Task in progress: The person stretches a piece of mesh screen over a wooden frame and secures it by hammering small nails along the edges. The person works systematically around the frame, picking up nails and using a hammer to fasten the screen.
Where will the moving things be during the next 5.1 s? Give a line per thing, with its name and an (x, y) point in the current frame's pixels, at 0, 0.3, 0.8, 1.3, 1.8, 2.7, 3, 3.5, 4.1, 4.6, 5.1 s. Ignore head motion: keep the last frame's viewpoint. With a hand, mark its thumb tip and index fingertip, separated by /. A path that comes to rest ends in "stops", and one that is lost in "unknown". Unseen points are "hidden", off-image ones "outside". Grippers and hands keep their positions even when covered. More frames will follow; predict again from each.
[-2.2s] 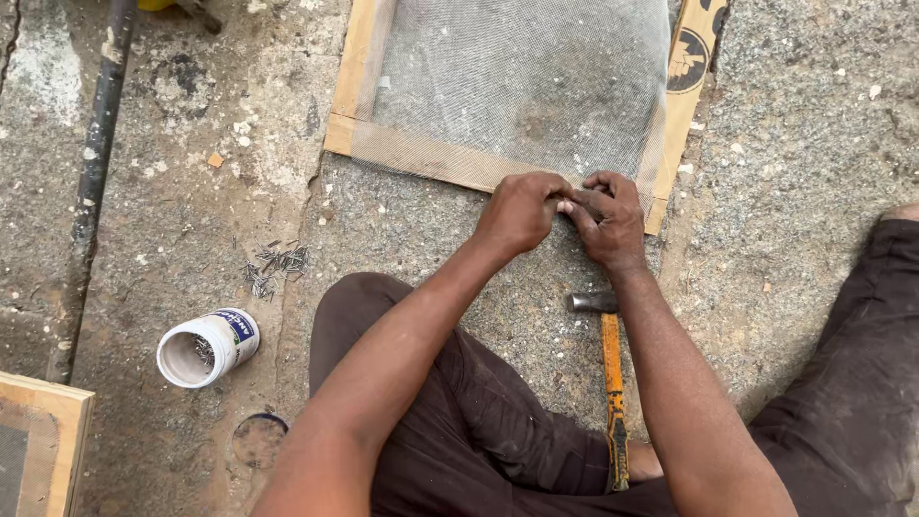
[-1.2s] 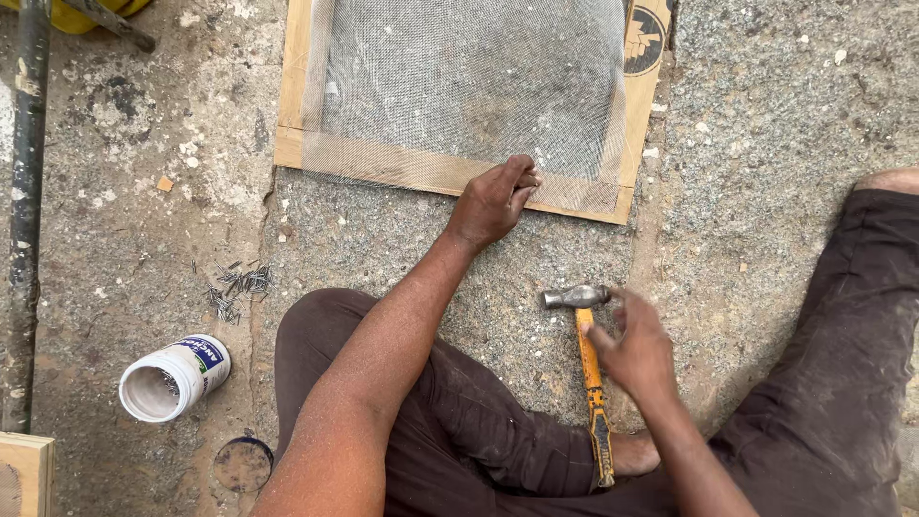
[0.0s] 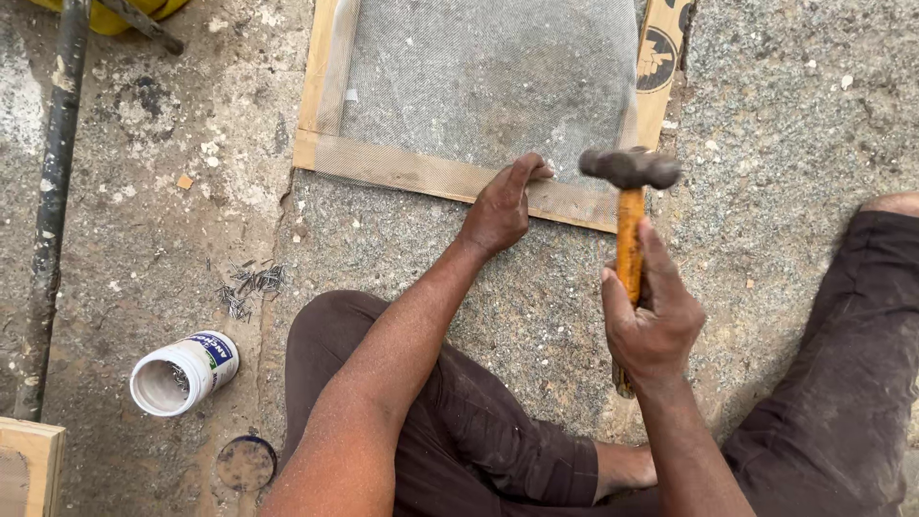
ball-peen hammer with orange handle: (629, 244) (592, 238) (584, 230) (588, 328) (585, 382) (585, 382) (585, 382) (585, 382) (585, 382) (592, 305) (576, 272)
small metal nail: hidden hidden hidden hidden hidden hidden (478, 224) (511, 219) (512, 201) stops
left hand: (519, 183)/(540, 154) (504, 183)/(543, 151) (512, 177)/(544, 150) (502, 194)/(545, 153) (518, 208)/(528, 185) (215, 286)/(228, 276) (464, 225)/(472, 219) (516, 202)/(520, 194) (513, 201)/(508, 181) (513, 203)/(507, 177) (506, 198)/(496, 177)
right hand: (606, 271)/(640, 230) (586, 265)/(593, 212) (593, 270)/(593, 223) (576, 334)/(597, 283) (522, 235)/(517, 218) (515, 232)/(506, 217) (517, 226)/(509, 209) (517, 227)/(560, 176) (584, 314)/(605, 281) (581, 341)/(606, 281) (562, 298)/(582, 243)

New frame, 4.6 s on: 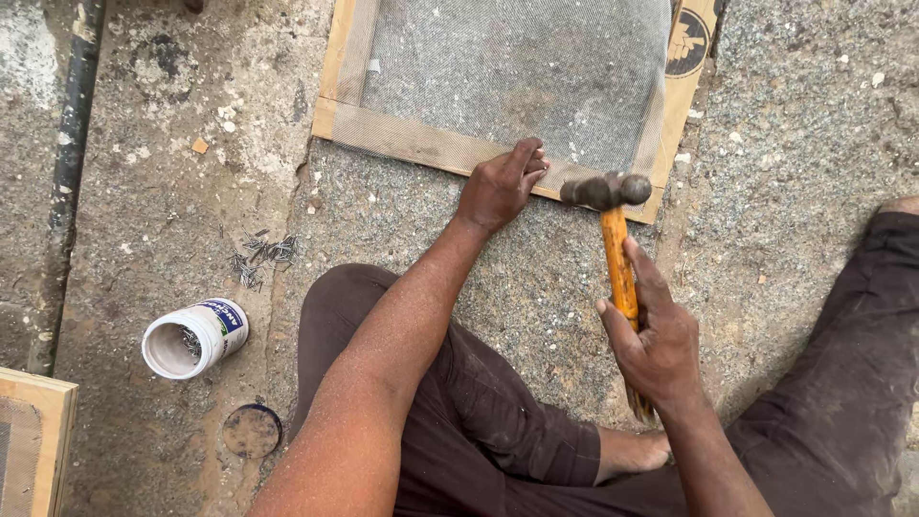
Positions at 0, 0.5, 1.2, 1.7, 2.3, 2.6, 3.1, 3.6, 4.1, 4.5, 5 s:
ball-peen hammer with orange handle: (620, 273) (607, 238) (591, 229) (561, 228) (570, 214) (559, 228) (584, 326) (556, 387) stops
left hand: (544, 172)/(542, 145) (538, 166)/(531, 144) (521, 167)/(527, 143) (495, 173)/(465, 100) (496, 169)/(462, 99) (496, 168)/(460, 99) (490, 172)/(451, 104) (315, 196)/(310, 190) (263, 251)/(265, 251) (276, 250)/(272, 243) (250, 255)/(249, 253)
right hand: (605, 309)/(637, 250) (590, 265)/(617, 210) (586, 259)/(600, 208) (561, 247)/(568, 201) (579, 248)/(589, 196) (567, 249)/(570, 201) (585, 329)/(602, 274) (566, 311)/(581, 267) (562, 324)/(574, 280) (579, 339)/(592, 294) (571, 344)/(577, 303)

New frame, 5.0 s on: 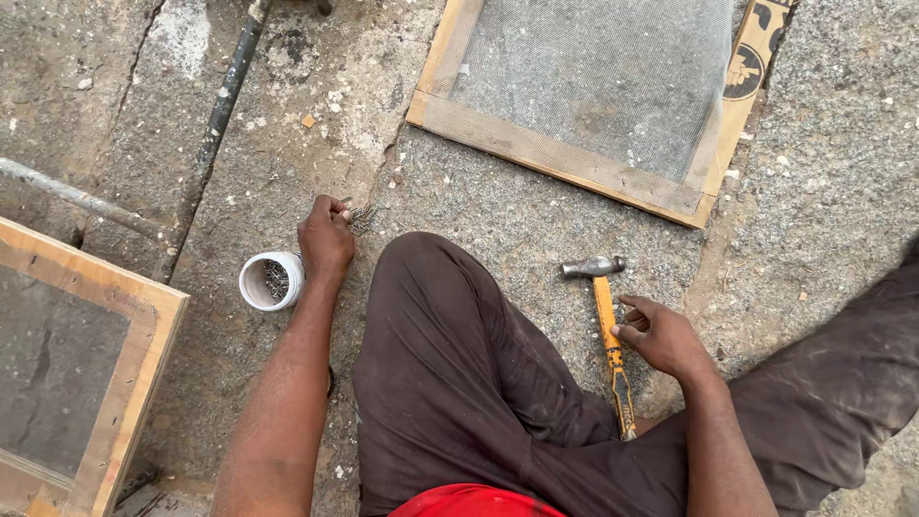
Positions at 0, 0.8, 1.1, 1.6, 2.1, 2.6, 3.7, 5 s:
ball-peen hammer with orange handle: (610, 335) (610, 335) (615, 321) (633, 312) (619, 311) stops
wooden frame with loose mesh screen: (592, 78) (592, 78) (592, 78) (592, 78) (597, 75) (587, 81) (595, 62) (584, 30)
small metal nail: (347, 210) (354, 201) (583, 163) (572, 154) hidden hidden (535, 124) (567, 135)
left hand: (342, 215)/(341, 213) (358, 196)/(359, 186) (574, 164)/(580, 155) (579, 151)/(583, 147) (428, 100)/(426, 88) (439, 91)/(450, 85) (531, 125)/(537, 113) (568, 138)/(568, 120)
right hand: (614, 331)/(622, 296) (613, 326)/(621, 295) (592, 327)/(615, 293) (600, 324)/(604, 316) (556, 190)/(562, 167) (526, 156)/(524, 131) (554, 192)/(563, 158) (558, 206)/(576, 167)

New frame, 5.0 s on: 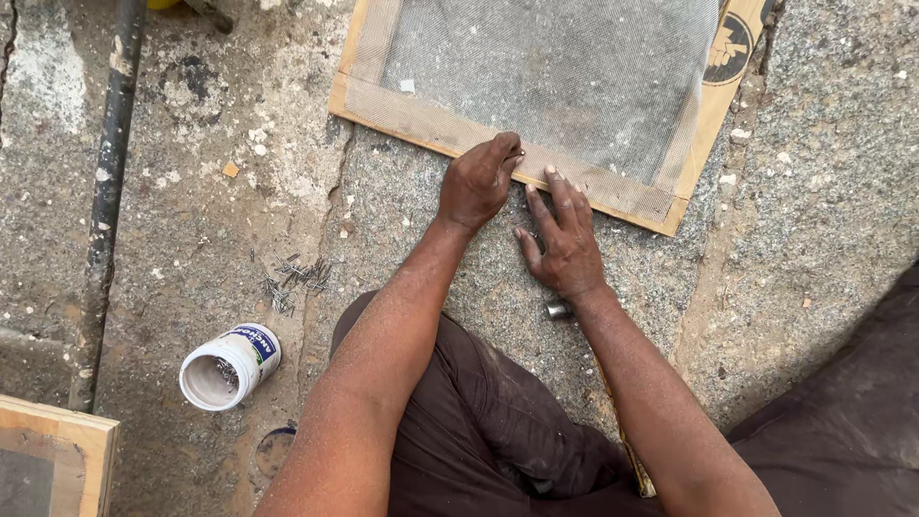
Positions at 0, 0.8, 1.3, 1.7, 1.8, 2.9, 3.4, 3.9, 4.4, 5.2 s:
ball-peen hammer with orange handle: (597, 373) (597, 373) (605, 381) (559, 222) (562, 219) (563, 196) (546, 177) (546, 180) (600, 303) (568, 366)
wooden frame with loose mesh screen: (546, 79) (546, 79) (546, 79) (546, 79) (546, 79) (546, 79) (546, 79) (546, 79) outside outside
left hand: (521, 155)/(518, 137) (526, 153)/(522, 137) (523, 154)/(517, 133) (520, 157)/(511, 135) (519, 158)/(509, 136) (476, 145)/(476, 130) (473, 144)/(471, 127) (476, 140)/(474, 123) (488, 124)/(489, 108) (483, 190)/(483, 167)
right hand: (517, 233)/(534, 187) (521, 236)/(543, 188) (582, 392)/(591, 357) (568, 248)/(572, 187) (567, 246)/(571, 184) (561, 224)/(571, 167) (557, 208)/(557, 147) (552, 207)/(554, 157) (584, 298)/(594, 241) (576, 222)/(574, 180)

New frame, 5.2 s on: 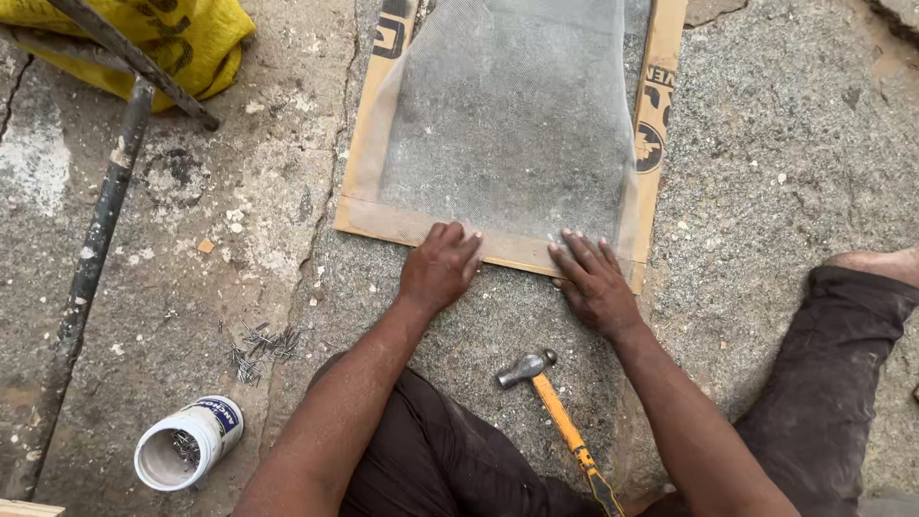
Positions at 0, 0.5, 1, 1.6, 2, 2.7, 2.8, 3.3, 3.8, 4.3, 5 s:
ball-peen hammer with orange handle: (564, 427) (564, 427) (564, 427) (564, 427) (564, 427) (564, 427) (564, 427) (564, 427) (564, 427) (565, 416) (562, 299)
wooden frame with loose mesh screen: (510, 108) (502, 127) (504, 152) stops
small metal nail: hidden hidden hidden hidden (247, 313) (306, 286) (374, 274) (506, 246) stops
left hand: (476, 256)/(474, 237) (480, 255)/(480, 245) (488, 253)/(485, 240) (234, 316)/(236, 315) (238, 317)/(240, 315) (292, 293)/(305, 284) (373, 279)/(382, 268) (507, 238)/(511, 230) (512, 242)/(508, 227) (511, 243)/(507, 221) (510, 245)/(504, 215)
right hand: (556, 281)/(551, 246) (515, 278)/(520, 252) (507, 273)/(510, 252) (502, 270)/(508, 258) (504, 269)/(511, 258) (505, 268)/(505, 250) (505, 268)/(504, 251) (513, 266)/(507, 250) (559, 330)/(564, 309) (546, 426)/(549, 384) (560, 322)/(562, 267)

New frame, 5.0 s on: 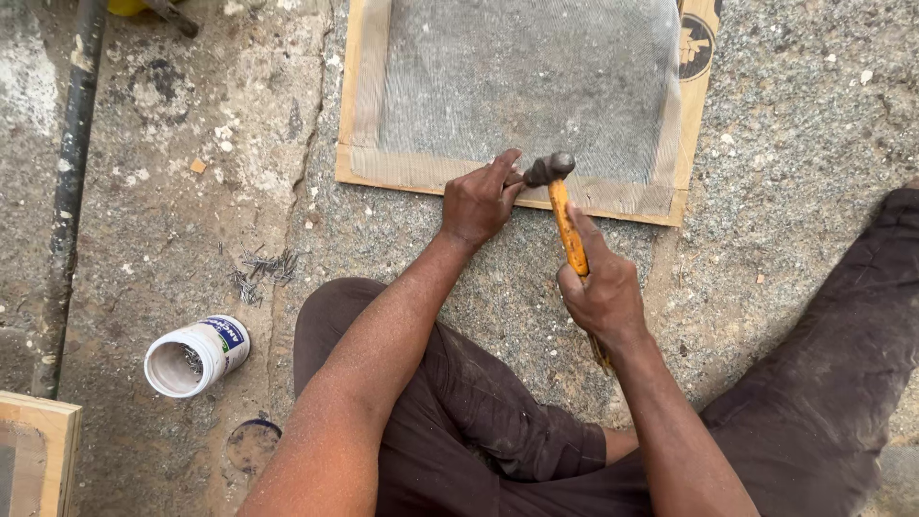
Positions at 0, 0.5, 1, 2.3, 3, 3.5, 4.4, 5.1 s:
ball-peen hammer with orange handle: (572, 244) (581, 238) (574, 236) (558, 233) (570, 362) stops
small metal nail: hidden hidden hidden hidden hidden hidden (236, 261) (470, 175)
left hand: (523, 185)/(516, 151) (500, 185)/(499, 152) (496, 188)/(489, 185) (485, 187)/(483, 187) (477, 188)/(474, 176) (256, 242)/(256, 243) (236, 267)/(231, 264) (476, 175)/(482, 174)
right hand: (571, 270)/(576, 210) (577, 262)/(594, 206) (571, 258)/(585, 212) (563, 259)/(566, 206) (555, 316)/(565, 286) (520, 215)/(505, 202) (512, 227)/(497, 200) (523, 230)/(510, 198)

